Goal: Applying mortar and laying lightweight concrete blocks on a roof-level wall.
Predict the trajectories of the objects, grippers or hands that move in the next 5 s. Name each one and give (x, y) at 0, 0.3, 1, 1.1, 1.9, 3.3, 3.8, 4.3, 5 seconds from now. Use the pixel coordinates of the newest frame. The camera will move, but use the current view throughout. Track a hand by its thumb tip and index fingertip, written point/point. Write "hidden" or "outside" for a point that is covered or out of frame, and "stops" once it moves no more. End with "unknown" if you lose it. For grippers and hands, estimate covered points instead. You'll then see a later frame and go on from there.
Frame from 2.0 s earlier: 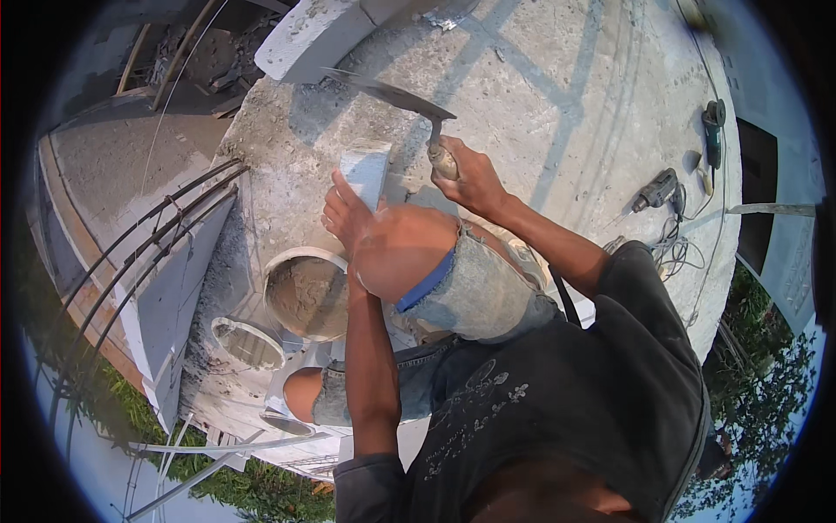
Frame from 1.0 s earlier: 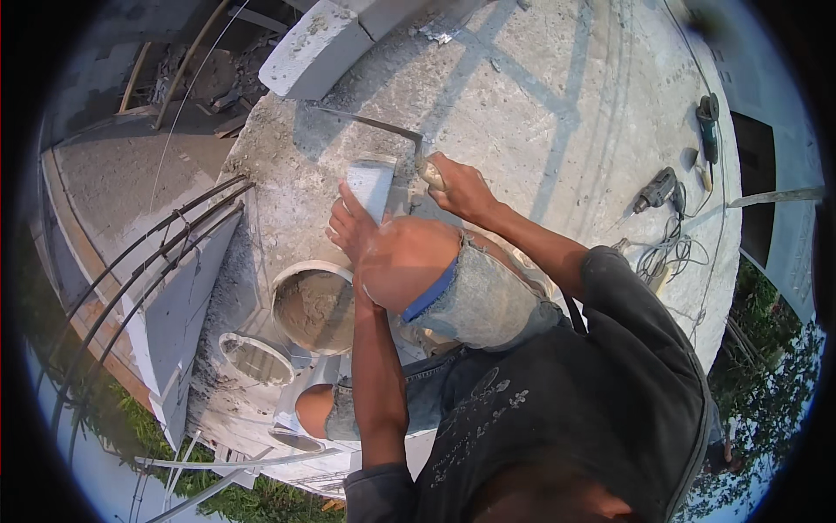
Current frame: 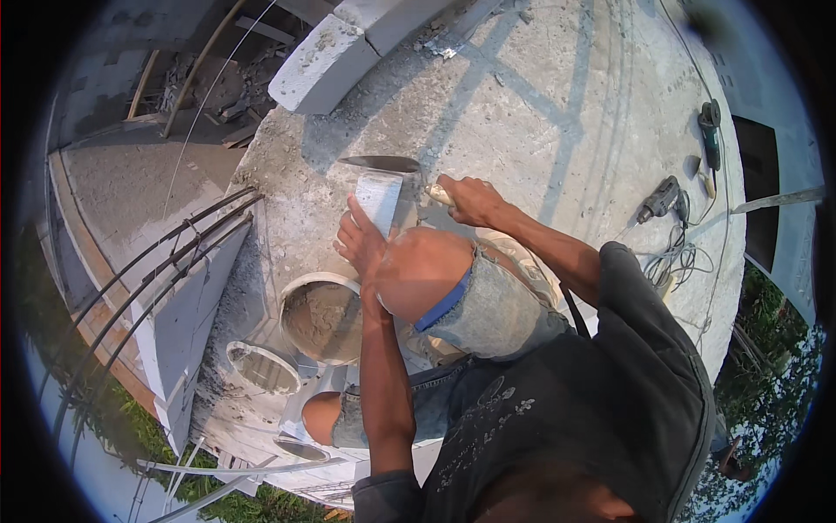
steel trowel with wooden handle: (400, 167) (403, 168) (402, 130) (410, 163) (467, 145) (391, 165) (378, 163) (377, 128) (370, 158)
small cut piece of white concrete block: (378, 203) (379, 202) (371, 203) (381, 195) (370, 203) (331, 196) (336, 191) stops
left hand: (390, 220)/(343, 192) (391, 222)/(344, 191) (389, 224)/(342, 195) (397, 223)/(351, 192) (352, 209)/(327, 173) (343, 210)/(296, 212) (346, 220)/(299, 199) (347, 214)/(300, 193) (341, 212)/(294, 192)
right hand: (447, 205)/(440, 182) (450, 202)/(444, 181) (442, 200)/(440, 176) (457, 207)/(454, 186) (494, 211)/(496, 188) (453, 211)/(438, 177) (407, 214)/(405, 183) (402, 203)/(404, 176) (401, 201)/(402, 176)

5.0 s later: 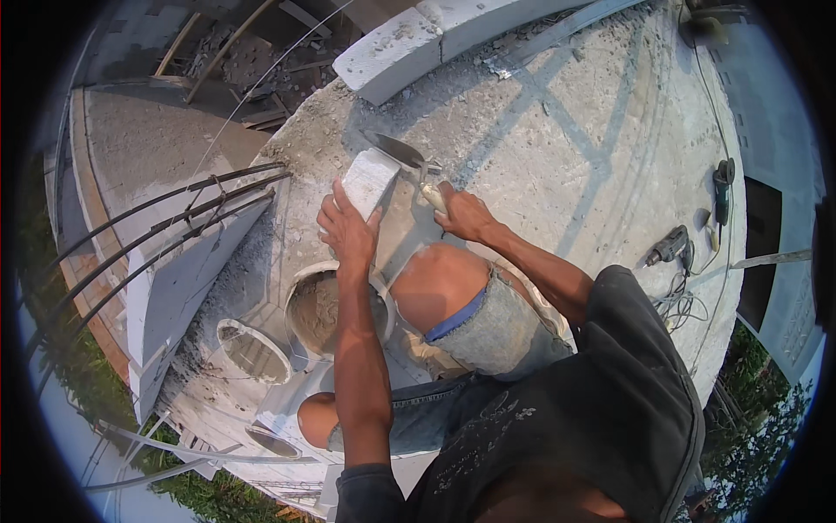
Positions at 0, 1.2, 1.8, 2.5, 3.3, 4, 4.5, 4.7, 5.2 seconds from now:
steel trowel with wooden handle: (409, 158) (400, 131) (421, 141) (404, 163) (410, 170) (405, 168) (423, 217) (392, 210) (436, 181)
small cut piece of white concrete block: (368, 182) (356, 186) (363, 183) (362, 187) (366, 185) (363, 183) (322, 209) (303, 210) (302, 214)
left hand: (370, 206)/(328, 175) (371, 209)/(328, 178) (377, 214)/(333, 182) (374, 216)/(331, 183) (374, 209)/(331, 179) (377, 212)/(333, 180) (340, 228)/(290, 214) (320, 230)/(271, 225) (323, 234)/(272, 229)
right hand: (433, 206)/(437, 182) (424, 204)/(432, 180) (433, 218)/(441, 192) (435, 226)/(441, 203) (436, 225)/(441, 199) (438, 222)/(445, 197) (471, 263)/(466, 251) (425, 242)/(420, 227) (459, 219)/(459, 211)

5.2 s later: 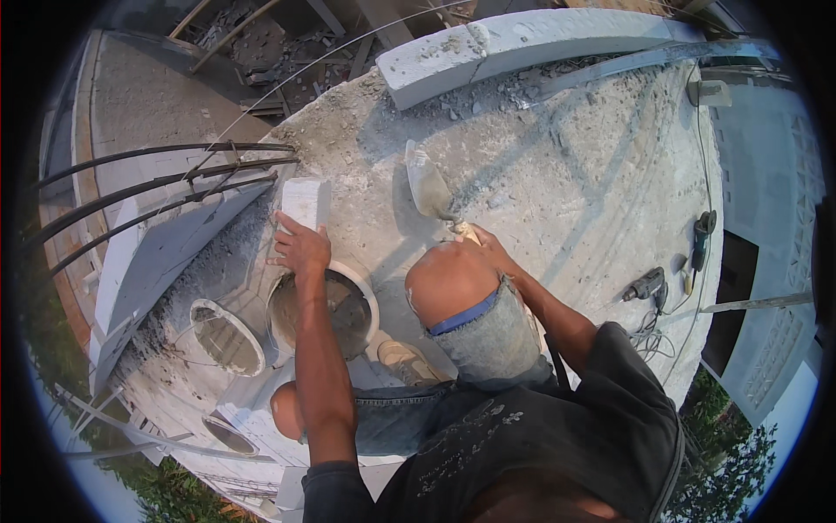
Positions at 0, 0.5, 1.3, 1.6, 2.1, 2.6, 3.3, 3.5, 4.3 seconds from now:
steel trowel with wooden handle: (435, 196) (539, 205) (336, 163) (252, 254) (219, 334) (235, 344) stops
small cut piece of white concrete block: (304, 205) (296, 205) (401, 231) stops
left hand: (317, 230)/(268, 217) (319, 226)/(275, 213) (314, 293)/(294, 271) (259, 427)/(249, 422) (371, 484)/(369, 464) outside/(542, 509) (304, 481)/(380, 483) (244, 466)/(321, 486) (216, 418)/(292, 424)
right hand: (456, 234)/(455, 228) (546, 249)/(546, 244) (423, 164)/(371, 153) (299, 276)/(260, 268) (231, 349)/(211, 353) (215, 406)/(206, 384) (226, 452)/(226, 449) (240, 420)/(239, 424) (221, 451)/(220, 438)

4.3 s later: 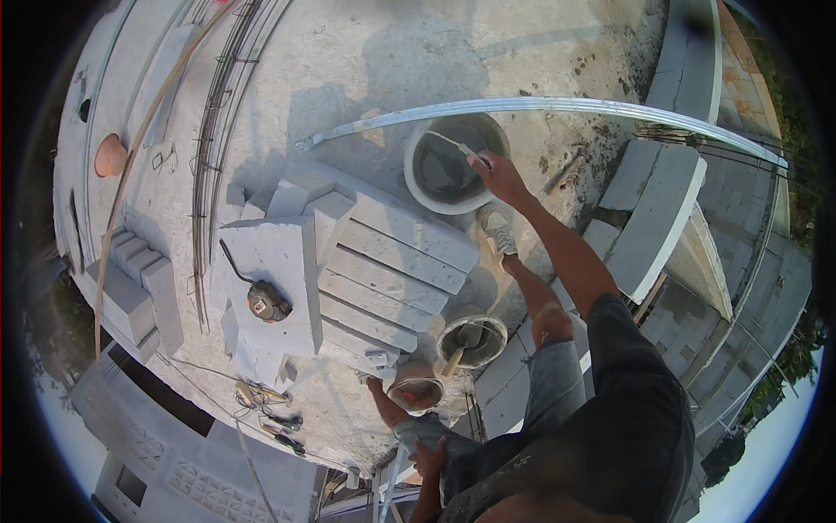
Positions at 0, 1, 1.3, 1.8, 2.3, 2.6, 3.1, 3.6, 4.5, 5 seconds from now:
water bucket with wire handle: (457, 160) (519, 315) (372, 449) (290, 522) outside outside outside (396, 465) (414, 462) (422, 458)
left hand: (445, 440)/(413, 438) (428, 419)/(411, 397) (357, 499)/(365, 447) outside outside outside outside (389, 505)/(389, 494) (413, 495)/(411, 486) (414, 493)/(413, 482)
right hand: (471, 160)/(477, 162) (554, 364)/(561, 341) (410, 505)/(398, 480) outside outside (282, 510)/(274, 494) (317, 488)/(314, 478) (361, 463)/(359, 457) (383, 466)/(382, 461) (390, 463)/(389, 455)

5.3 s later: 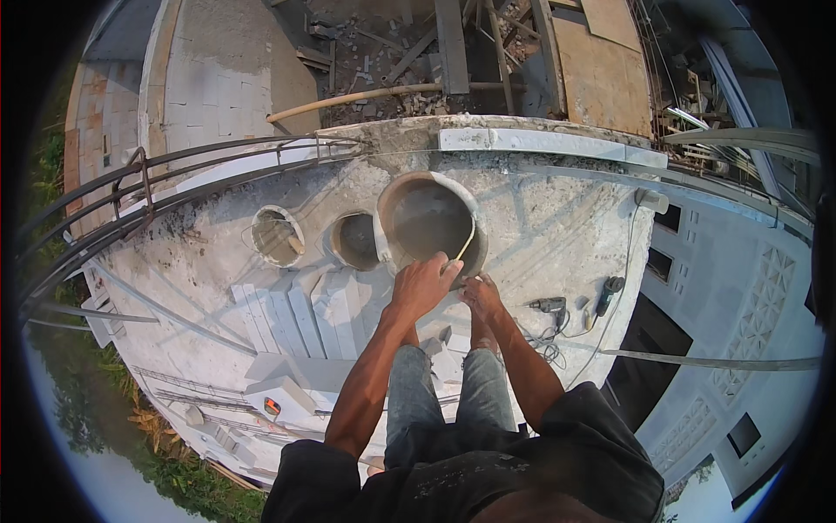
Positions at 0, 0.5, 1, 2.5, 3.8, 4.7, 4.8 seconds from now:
water bucket with wire handle: (430, 229) (431, 319) (409, 318) (399, 322) (389, 357) stops
left hand: (457, 266)/(441, 270) (466, 344)/(450, 345) (435, 332)/(425, 332) (430, 355)/(422, 353) (452, 388)/(445, 383) (323, 281)/(326, 277) (318, 266)/(319, 265)
right hand: (465, 278)/(468, 270) (496, 328)/(493, 312) (465, 334)/(464, 326) (464, 328)/(467, 319) (554, 359)/(560, 337) (453, 220)/(424, 206) (448, 217)/(419, 206)

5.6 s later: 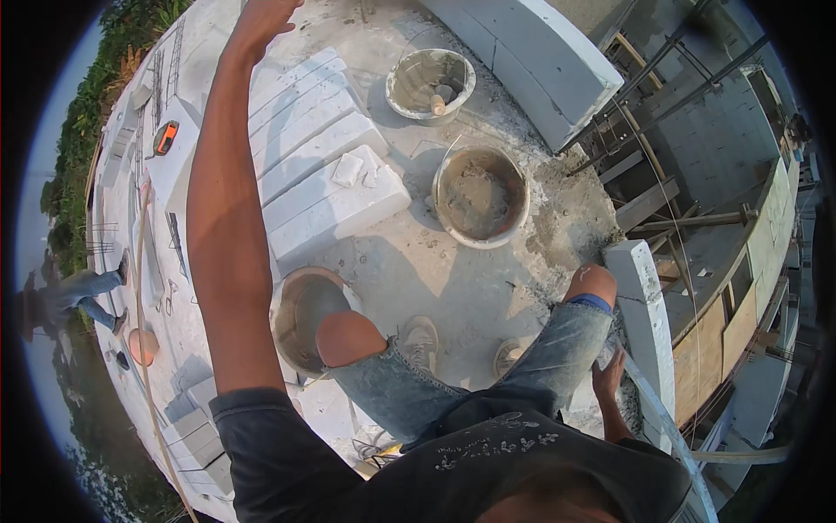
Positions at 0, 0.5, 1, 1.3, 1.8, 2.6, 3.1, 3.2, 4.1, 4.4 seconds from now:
steel trowel with wooden handle: (441, 97) (452, 97) (453, 92) (493, 154) (510, 220) (511, 198) (542, 217) (533, 225) (481, 244) (527, 234)
small cut piece of white concrete block: (606, 353) hidden hidden hidden (589, 333) stops
orange-lined bucket of thick mortar: (479, 195) (479, 195) (479, 195) (479, 195) (489, 197) (512, 205) (514, 214) (510, 209) stops
left hand: (332, 1)/outside (370, 227)/(352, 194) (378, 233)/(360, 200) (366, 198)/(353, 184) (454, 156)/(456, 172) (497, 162)/(492, 174) (514, 171)/(509, 180) (503, 168)/(499, 179) (481, 165)/(479, 182) (484, 166)/(481, 182)
right hand: (599, 356)/(619, 334) (433, 121)/(447, 98) (478, 74)/(489, 72) (521, 120)/(530, 110) (510, 246)/(524, 233) (524, 243)/(527, 234) (552, 253)/(552, 232) (539, 265)/(543, 243) (504, 263)/(499, 266) (522, 274)/(538, 249)

